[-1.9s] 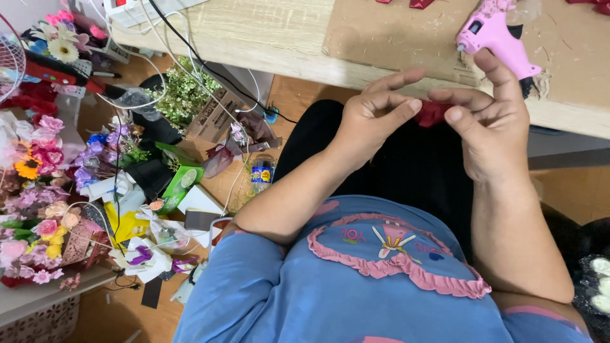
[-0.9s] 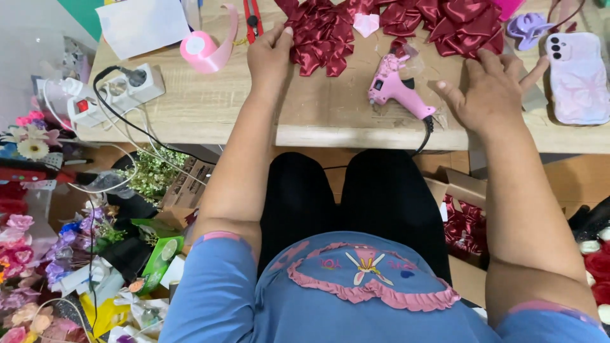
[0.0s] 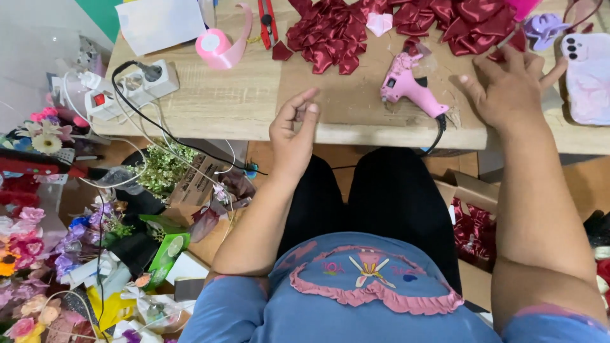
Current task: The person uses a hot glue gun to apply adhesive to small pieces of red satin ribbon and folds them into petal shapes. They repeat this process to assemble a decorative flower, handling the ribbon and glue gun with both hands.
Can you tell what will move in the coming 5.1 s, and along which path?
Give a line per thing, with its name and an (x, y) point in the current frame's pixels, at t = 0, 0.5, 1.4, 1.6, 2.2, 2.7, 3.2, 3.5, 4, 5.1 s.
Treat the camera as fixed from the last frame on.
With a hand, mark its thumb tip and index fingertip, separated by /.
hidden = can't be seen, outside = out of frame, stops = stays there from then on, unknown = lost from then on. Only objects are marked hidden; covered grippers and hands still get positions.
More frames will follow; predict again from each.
pink hot glue gun: (408, 84) (408, 84) (408, 84) (408, 84) (397, 78) (409, 78) (428, 94) (400, 93) (390, 98) (380, 87)
red satin ribbon petal: hidden hidden hidden (383, 108) (331, 120) (332, 115) (341, 105) (341, 107) stops
left hand: (314, 107)/(313, 91) (319, 125)/(324, 116) (335, 130)/(340, 119) (331, 120)/(337, 102) (320, 115)/(324, 110) (326, 117)/(314, 93) (330, 102)/(326, 84) (330, 115)/(335, 94) (333, 114)/(336, 101) (335, 118)/(334, 99)
right hand: (458, 71)/(474, 59) (478, 72)/(485, 76) (510, 66)/(496, 68) (406, 115)/(405, 124) (383, 104)/(396, 92) (414, 100)/(421, 75) (414, 125)/(407, 109) (393, 126)/(387, 120) (382, 123)/(388, 121) (366, 110)/(399, 112)

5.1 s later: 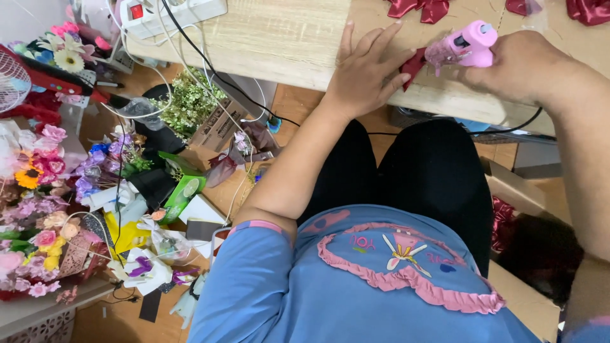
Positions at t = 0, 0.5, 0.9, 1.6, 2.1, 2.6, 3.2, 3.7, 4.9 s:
pink hot glue gun: (463, 48) (464, 45) (464, 43) (468, 42) (467, 44) (468, 44) (482, 41) (453, 63) (453, 64)
right hand: (448, 72)/(483, 80) (453, 71)/(482, 67) (456, 69)/(477, 63) (451, 70)/(490, 72) (459, 74)/(490, 75) (457, 73)/(481, 65) (468, 73)/(483, 64) (442, 89)/(467, 78) (449, 93)/(476, 85)

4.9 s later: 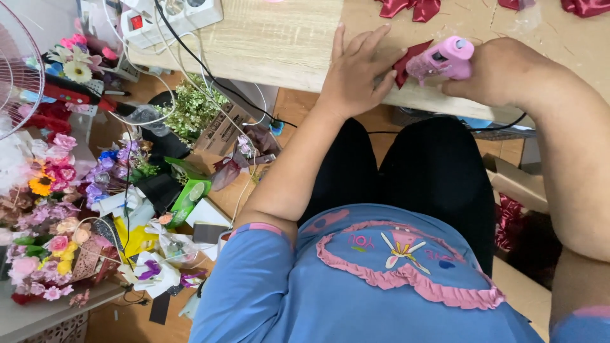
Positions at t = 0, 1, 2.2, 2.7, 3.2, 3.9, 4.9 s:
pink hot glue gun: (445, 60) (509, 36) (507, 46) stops
red satin ribbon petal: (405, 63) (409, 59) (423, 97) (416, 100) (421, 101) stops
left hand: (395, 73)/(404, 56) (394, 58)/(401, 45) (413, 88)/(412, 86) (422, 115)/(414, 87) (419, 120)/(410, 85) (424, 127)/(415, 89) (425, 127)/(415, 85)
right hand: (442, 89)/(470, 80) (497, 64)/(523, 39) (436, 124)/(441, 128) (436, 127)/(437, 128) (433, 127)/(433, 130) (434, 118)/(444, 114) (439, 119)/(446, 121)

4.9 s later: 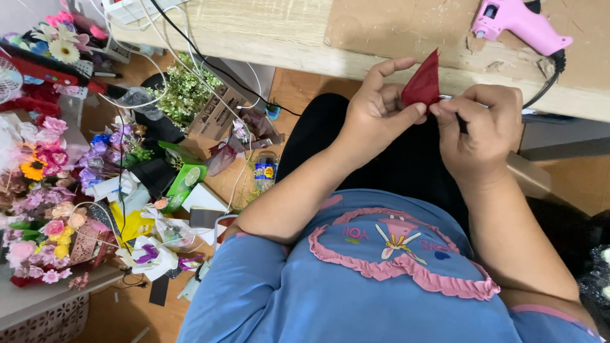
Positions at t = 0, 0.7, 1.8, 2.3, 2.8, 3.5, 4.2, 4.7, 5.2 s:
red satin ribbon petal: (423, 83) (426, 85) (442, 121) (426, 123) (420, 122) (414, 121) (442, 105) (448, 103) (454, 104)
left hand: (425, 108)/(415, 62) (423, 108)/(410, 63) (432, 134)/(442, 93) (425, 112)/(427, 82) (422, 107)/(427, 112) (437, 126)/(435, 60) (426, 117)/(416, 56) (429, 113)/(422, 62) (433, 112)/(428, 74)
right hand: (439, 99)/(447, 102) (471, 118)/(505, 100) (464, 102)/(519, 64) (449, 108)/(478, 100) (443, 118)/(447, 116) (438, 125)/(461, 99) (455, 120)/(485, 84) (460, 116)/(497, 82) (457, 114)/(499, 88)

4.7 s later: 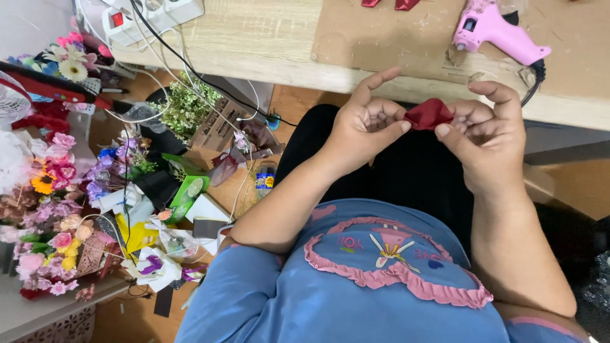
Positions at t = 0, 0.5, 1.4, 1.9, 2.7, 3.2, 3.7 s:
red satin ribbon petal: (428, 114) (435, 115) (428, 105) (433, 101) (364, 50) (401, 70) (383, 71)
left hand: (409, 125)/(400, 76) (414, 123)/(408, 86) (410, 116)/(396, 86) (408, 112)/(398, 67) (344, 71)/(321, 41) (377, 87)/(355, 52) (362, 91)/(341, 58)
right hand: (441, 127)/(474, 93) (440, 124)/(479, 98) (443, 115)/(480, 80) (448, 112)/(480, 79) (505, 97)/(510, 101) (419, 99)/(467, 60) (425, 102)/(464, 78)

